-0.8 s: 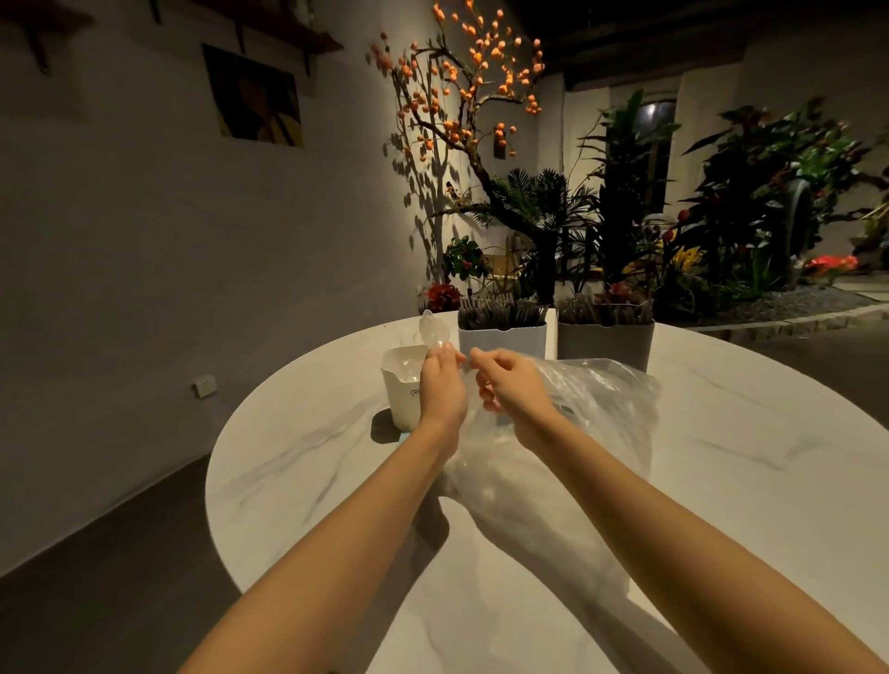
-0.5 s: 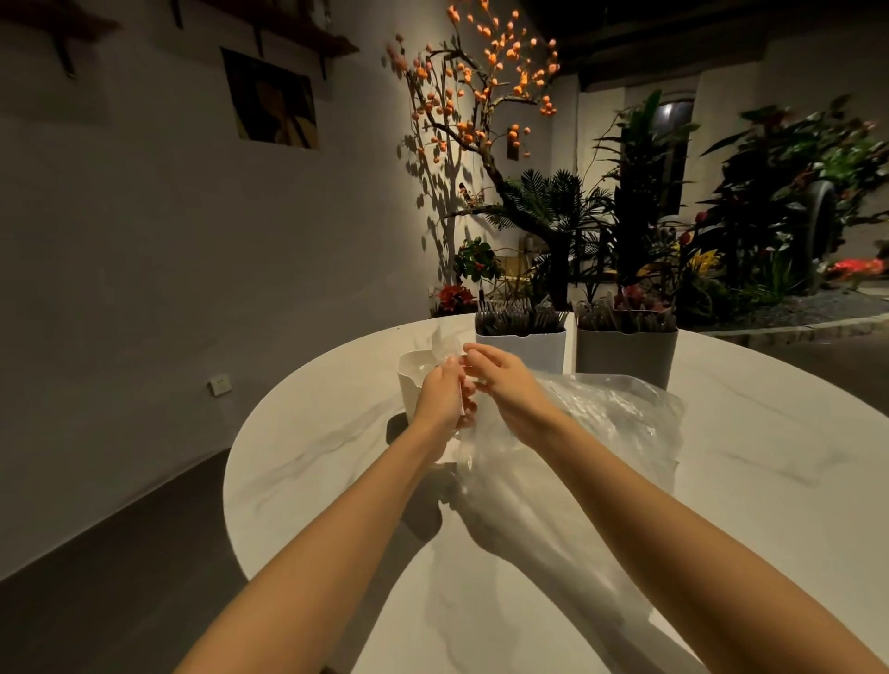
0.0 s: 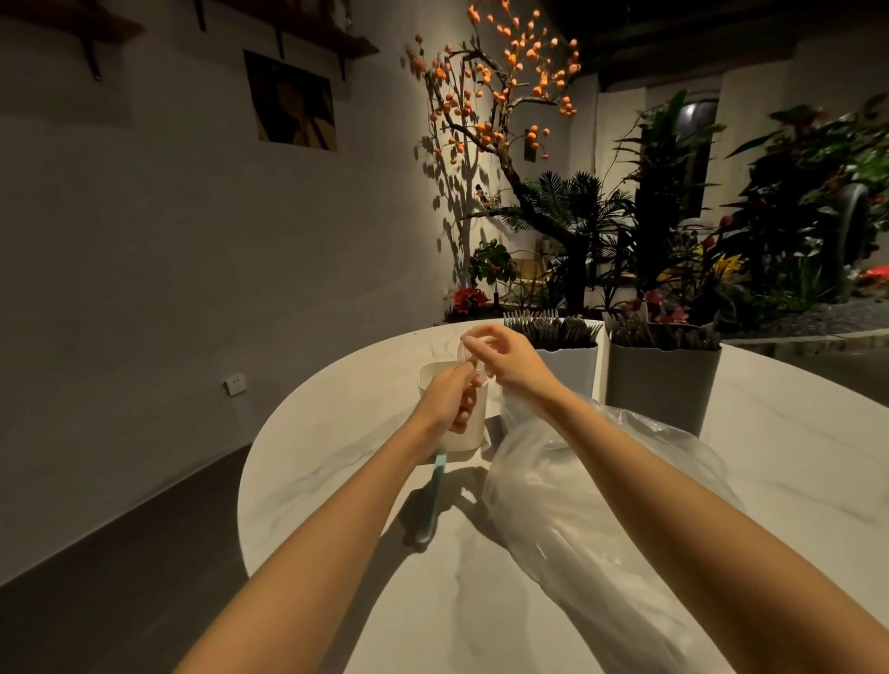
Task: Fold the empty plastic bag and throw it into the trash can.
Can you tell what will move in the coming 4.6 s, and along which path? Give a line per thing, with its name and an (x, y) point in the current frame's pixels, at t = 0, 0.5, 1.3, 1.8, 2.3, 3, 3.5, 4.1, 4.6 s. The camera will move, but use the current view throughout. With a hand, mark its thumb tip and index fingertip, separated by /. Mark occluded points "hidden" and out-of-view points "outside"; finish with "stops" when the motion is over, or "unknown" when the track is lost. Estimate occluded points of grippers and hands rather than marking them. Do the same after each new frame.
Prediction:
clear plastic bag: (597, 528) (597, 528) (597, 528) (597, 528) (597, 528) (613, 523) (587, 481) (591, 485) (588, 455)
left hand: (467, 361)/(477, 388) (433, 337)/(446, 357) (419, 347)/(434, 350) (435, 338)/(447, 340) (493, 362)/(507, 366) (585, 547)/(593, 488) (572, 540)/(572, 453) (589, 499)/(563, 469) (619, 481)/(586, 418)
right hand: (464, 339)/(462, 340) (445, 322)/(449, 320) (443, 370)/(455, 364) (463, 344)/(459, 347) (522, 361)/(523, 371) (587, 555)/(589, 442) (626, 547)/(612, 424) (612, 469)/(606, 462) (603, 419)/(586, 418)

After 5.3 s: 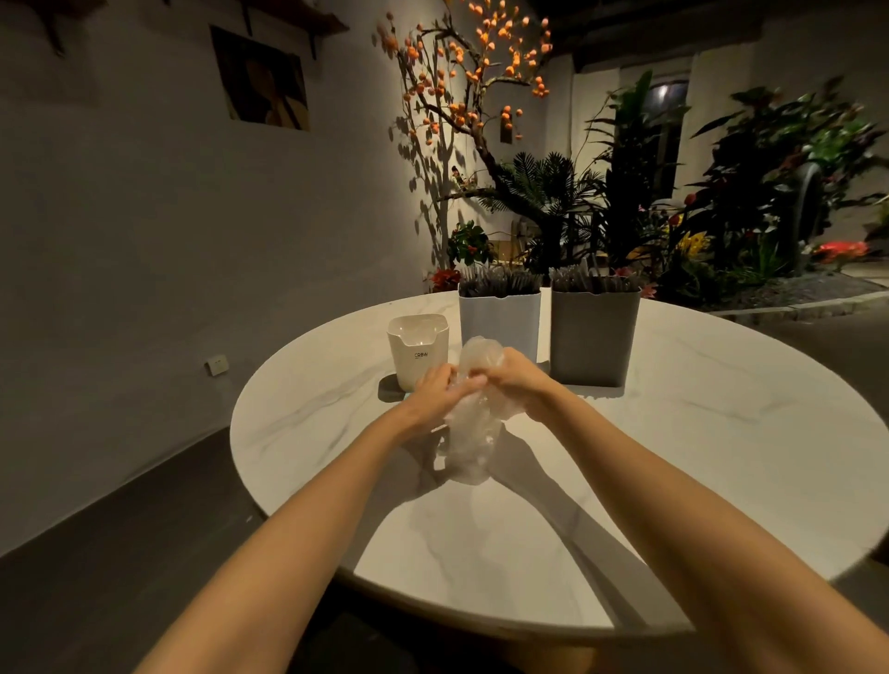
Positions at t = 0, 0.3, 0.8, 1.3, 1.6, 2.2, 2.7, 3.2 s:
clear plastic bag: (475, 410) (470, 411) (480, 413) (570, 415) (675, 426) outside outside outside
light blue sealing clip: (423, 396) (433, 385) (452, 367) (577, 370) (715, 385) outside outside outside
left hand: (491, 378)/(465, 389) (408, 418)/(387, 396) (452, 369)/(452, 375) (582, 374)/(567, 370) (715, 374)/(675, 356) outside outside outside
right hand: (466, 373)/(469, 369) (463, 374)/(465, 364) (475, 375)/(484, 371) (559, 348)/(570, 347) (712, 356)/(713, 353) outside outside outside

